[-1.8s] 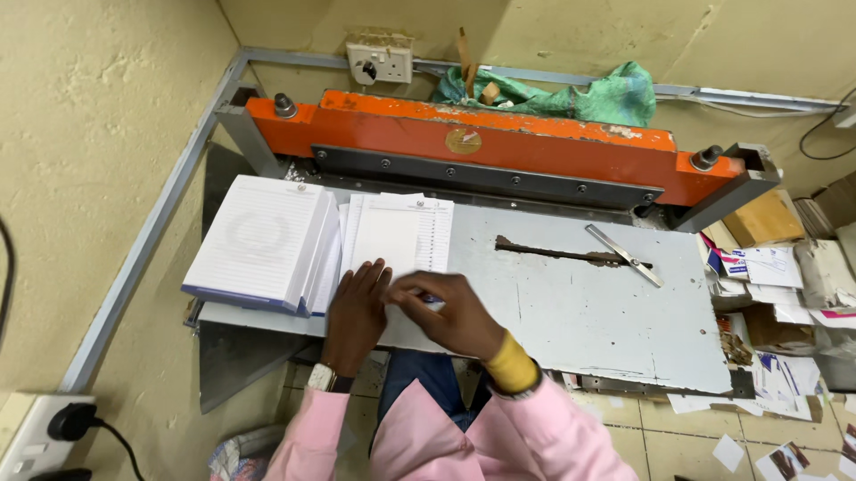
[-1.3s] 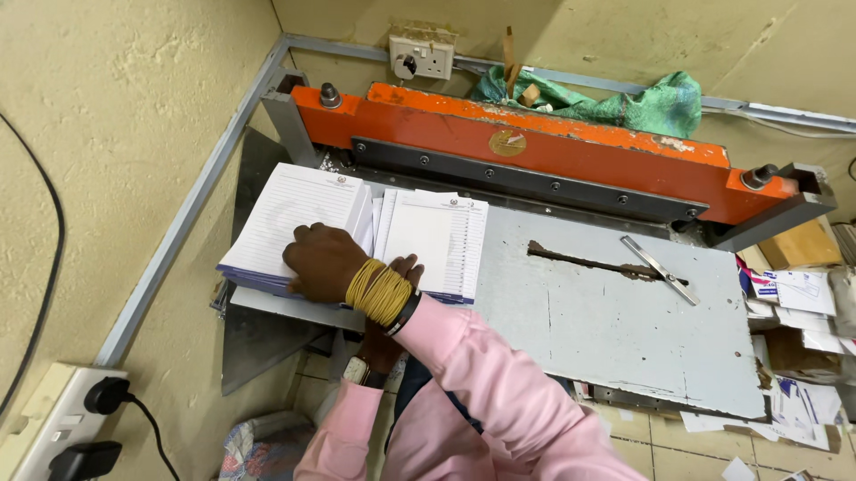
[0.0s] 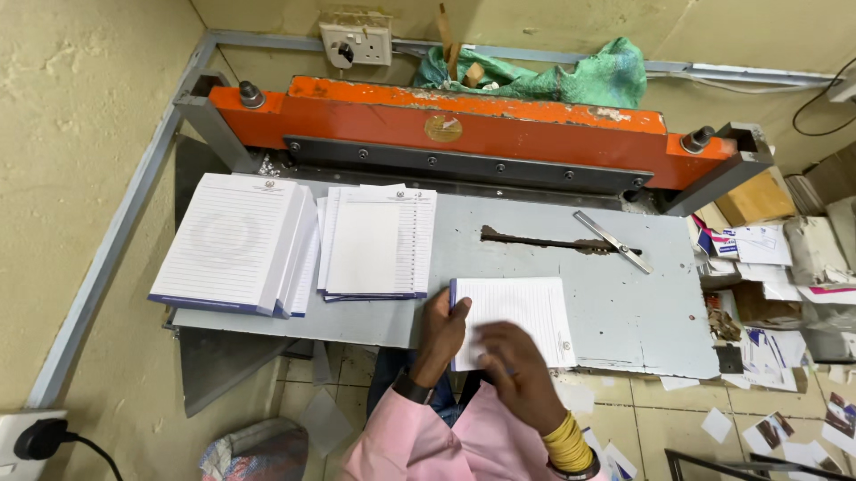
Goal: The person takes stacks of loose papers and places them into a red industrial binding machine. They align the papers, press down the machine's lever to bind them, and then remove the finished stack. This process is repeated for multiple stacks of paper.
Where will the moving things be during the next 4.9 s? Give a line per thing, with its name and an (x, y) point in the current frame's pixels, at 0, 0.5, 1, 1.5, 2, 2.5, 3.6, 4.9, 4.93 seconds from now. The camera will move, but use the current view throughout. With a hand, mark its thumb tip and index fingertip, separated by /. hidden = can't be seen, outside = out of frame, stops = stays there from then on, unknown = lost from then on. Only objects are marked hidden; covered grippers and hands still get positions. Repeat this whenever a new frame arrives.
batch of lined paper sheets: (512, 321) (533, 298) (542, 298) (545, 278) (521, 218) (522, 211) (524, 213) (363, 243) (364, 243)
left hand: (466, 308)/(472, 310) (490, 297)/(484, 268) (500, 299)/(496, 294) (488, 298)/(488, 298) (472, 237)/(468, 240) (474, 225)/(468, 229) (477, 225)/(471, 228) (386, 286)/(388, 255) (385, 286)/(389, 256)
right hand: (480, 361)/(476, 355) (587, 310)/(586, 293) (577, 315)/(573, 310) (581, 298)/(576, 299) (560, 238)/(559, 247) (565, 243)/(554, 250) (562, 236)/(553, 244) (226, 295)/(239, 293) (225, 294)/(239, 293)

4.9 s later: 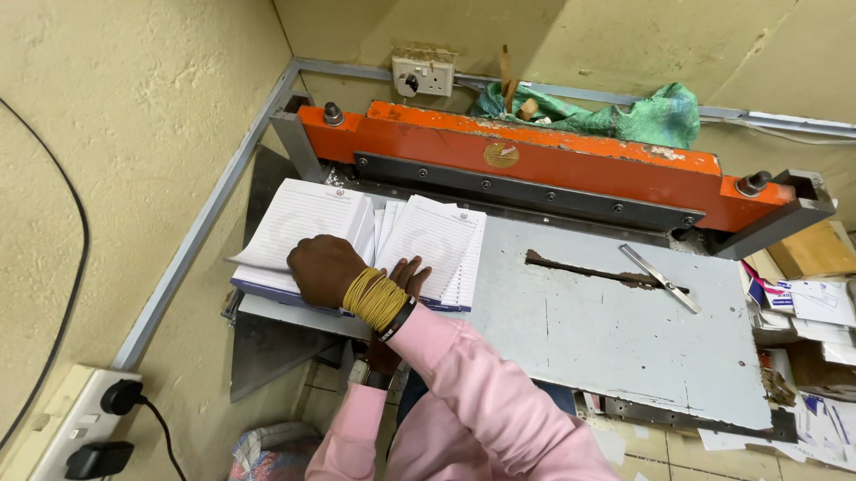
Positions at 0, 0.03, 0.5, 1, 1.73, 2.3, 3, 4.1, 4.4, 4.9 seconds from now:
batch of lined paper sheets: (425, 247) (426, 247) (424, 248) (410, 228) stops
batch of lined paper sheets: (302, 231) (302, 230) (297, 233) (424, 163) (450, 238) (445, 236) (445, 227) stops
bunch of loose lined sheets: hidden hidden hidden (366, 288) (361, 310) (352, 298) (469, 424) (269, 246) (264, 263) (276, 242)
left hand: (434, 293)/(440, 265) (433, 294)/(439, 266) (427, 286)/(434, 264) (415, 292)/(428, 267) (463, 379)/(444, 368) (361, 346)/(347, 343) (439, 415)/(434, 410) (246, 277)/(212, 319) (227, 273)/(218, 265) (279, 214)/(267, 202)
right hand: (295, 281)/(304, 281) (294, 280)/(305, 282) (296, 285)/(310, 288) (491, 194)/(483, 195) (487, 276)/(477, 291) (484, 275)/(472, 280) (484, 268)/(478, 275) stops

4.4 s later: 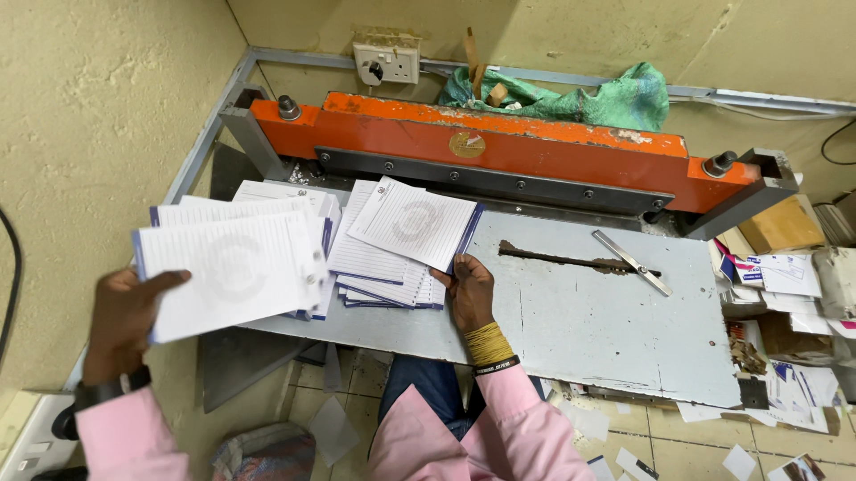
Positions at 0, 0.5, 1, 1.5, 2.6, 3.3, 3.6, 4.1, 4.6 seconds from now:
batch of lined paper sheets: (415, 223) (415, 222) (414, 224) (412, 223) (410, 224) (416, 225) (417, 228) (433, 226) (298, 112)
bunch of loose lined sheets: (230, 271) (243, 248) (241, 252) (164, 180) (260, 229) (263, 232) (249, 239) (267, 233) (277, 236)
left hand: (190, 284)/(180, 276) (244, 219)/(231, 206) (219, 224)/(222, 198) (113, 193)/(102, 176) (337, 332)/(341, 361) (326, 248)/(329, 243) (331, 291)/(288, 254) (249, 249)/(200, 227) (203, 245)/(226, 241)
right hand: (457, 264)/(452, 270) (460, 263)/(452, 268) (458, 265)/(448, 267) (457, 264)/(447, 264) (456, 261)/(445, 265) (463, 255)/(451, 259) (465, 259)/(454, 262) (475, 254)/(463, 255) (304, 193)/(305, 193)

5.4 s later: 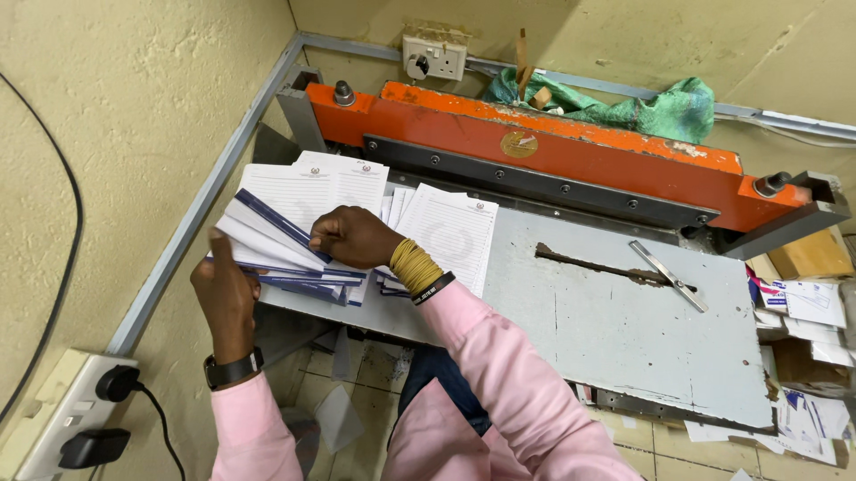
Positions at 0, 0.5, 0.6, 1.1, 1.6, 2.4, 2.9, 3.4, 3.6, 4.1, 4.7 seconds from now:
batch of lined paper sheets: (278, 230) (532, 135) (626, 124) (546, 287) (538, 324) (594, 327) (592, 331) (594, 326) (610, 316) (613, 331) (613, 328)
bunch of loose lined sheets: (274, 200) (253, 228) (256, 220) (301, 208) stops
left hand: (213, 245)/(252, 259) (242, 280)/(253, 279) (242, 284)/(257, 289) (277, 274)/(268, 299) (504, 318)/(495, 328) (559, 318)/(552, 315) (564, 333)/(559, 326) (559, 326)/(552, 322) (550, 328)/(547, 331) (575, 321)/(570, 323) (580, 328)/(568, 315)
right hand: (314, 247)/(322, 261) (584, 148)/(565, 154) (657, 157)/(632, 170) (530, 343)/(534, 344) (499, 367)/(496, 361) (634, 351)/(634, 340) (623, 360)/(622, 353) (629, 359)/(626, 359) (641, 344)/(638, 343) (651, 359)/(647, 351) (642, 360)/(640, 360)

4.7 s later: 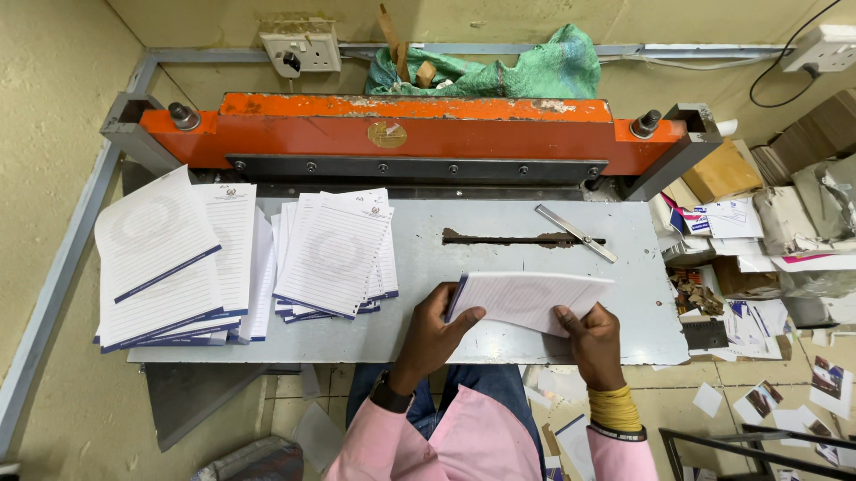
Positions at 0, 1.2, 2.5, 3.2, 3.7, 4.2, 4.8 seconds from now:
batch of lined paper sheets: (531, 301) (484, 213) (486, 214) (487, 217) (334, 236) (331, 249) (322, 246)
left hand: (485, 315)/(477, 302) (440, 231)/(436, 233) (445, 231)/(440, 232) (451, 232)/(443, 239) (321, 303)/(331, 287) (343, 310)/(311, 285) (179, 363)/(154, 360)
right hand: (571, 323)/(569, 322) (530, 242)/(524, 249) (533, 242)/(520, 246) (535, 245)/(527, 250) (509, 318)/(489, 317) (340, 267)/(394, 234) (154, 293)/(165, 243)

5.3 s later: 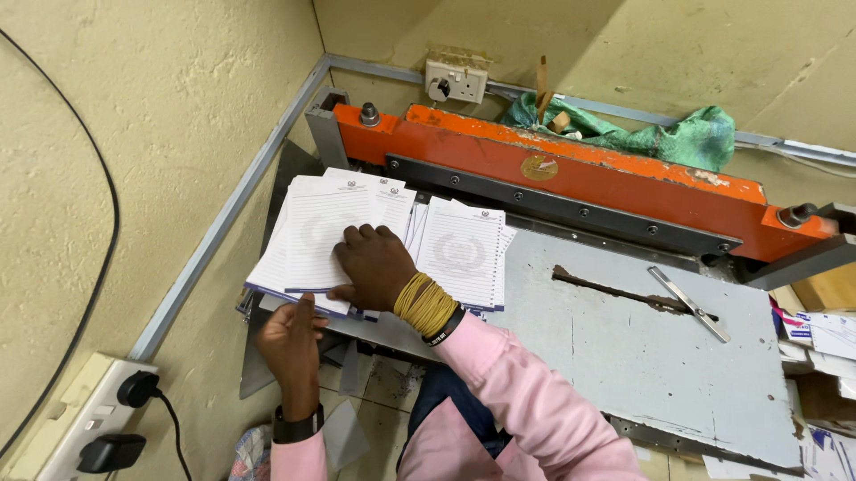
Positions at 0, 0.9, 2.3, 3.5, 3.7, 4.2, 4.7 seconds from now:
bunch of loose lined sheets: (321, 240) (325, 232) (320, 226) (570, 320) (611, 321) (607, 342) (608, 328)
left hand: (311, 303)/(318, 319) (286, 311)/(262, 282) (326, 262)/(305, 268) (520, 319)/(517, 309) (557, 319)/(546, 283) (579, 372)/(550, 277) (585, 328)/(578, 307)
right hand: (330, 303)/(348, 266) (327, 305)/(328, 274) (354, 299)/(339, 283) (608, 349)/(606, 347) (642, 353)/(645, 349) (621, 378)/(651, 325) (637, 360)/(641, 350)

